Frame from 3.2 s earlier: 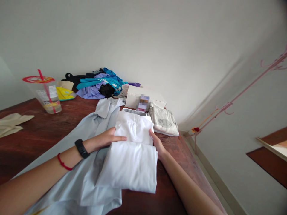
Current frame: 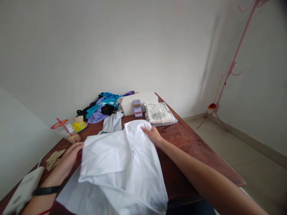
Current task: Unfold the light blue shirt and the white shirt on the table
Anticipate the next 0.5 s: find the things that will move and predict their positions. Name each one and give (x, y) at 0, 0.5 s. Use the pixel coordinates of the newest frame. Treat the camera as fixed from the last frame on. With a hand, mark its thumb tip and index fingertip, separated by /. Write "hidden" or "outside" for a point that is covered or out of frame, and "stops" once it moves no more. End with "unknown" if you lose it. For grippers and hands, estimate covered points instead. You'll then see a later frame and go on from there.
left hand: (83, 146)/(80, 144) (121, 168)/(126, 159)

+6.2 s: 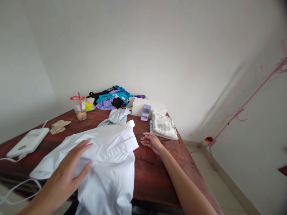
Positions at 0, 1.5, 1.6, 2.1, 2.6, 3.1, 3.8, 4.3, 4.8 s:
white shirt: (105, 158) (123, 163) (124, 161) (124, 161) (120, 165) (118, 165) (137, 170) (136, 169) (133, 162)
left hand: (89, 164)/(91, 144) (137, 142)/(138, 143) (136, 143)/(136, 139) (114, 155)/(113, 131) (91, 154)/(95, 149) (83, 146)/(79, 140) (152, 149)/(149, 151) (149, 153)/(150, 151) (134, 146)/(135, 140)
right hand: (145, 136)/(144, 134) (142, 156)/(132, 149) (143, 154)/(132, 148) (136, 152)/(132, 141) (137, 145)/(135, 142) (137, 145)/(135, 140) (138, 142)/(136, 139) (147, 132)/(136, 135) (143, 146)/(137, 140)

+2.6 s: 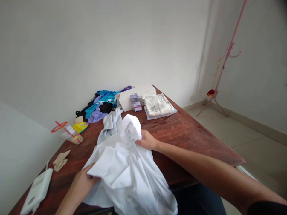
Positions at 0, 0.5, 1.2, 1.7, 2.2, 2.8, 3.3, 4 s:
white shirt: (130, 167) (130, 168) (141, 170) (138, 170) (134, 164) (68, 131) (110, 156) (103, 139)
left hand: (99, 173)/(102, 166) (87, 170)/(83, 165) (147, 142)/(147, 144) (147, 146)/(149, 142) (128, 148)/(131, 139) (1, 108)/outside (114, 111)/(102, 107) (132, 145)/(137, 143)
right hand: (136, 142)/(133, 140) (137, 141)/(134, 137) (135, 139)/(133, 137) (137, 126)/(130, 133) (137, 143)/(132, 139) (138, 139)/(131, 144) (137, 141)/(131, 143) (136, 138)/(132, 139)

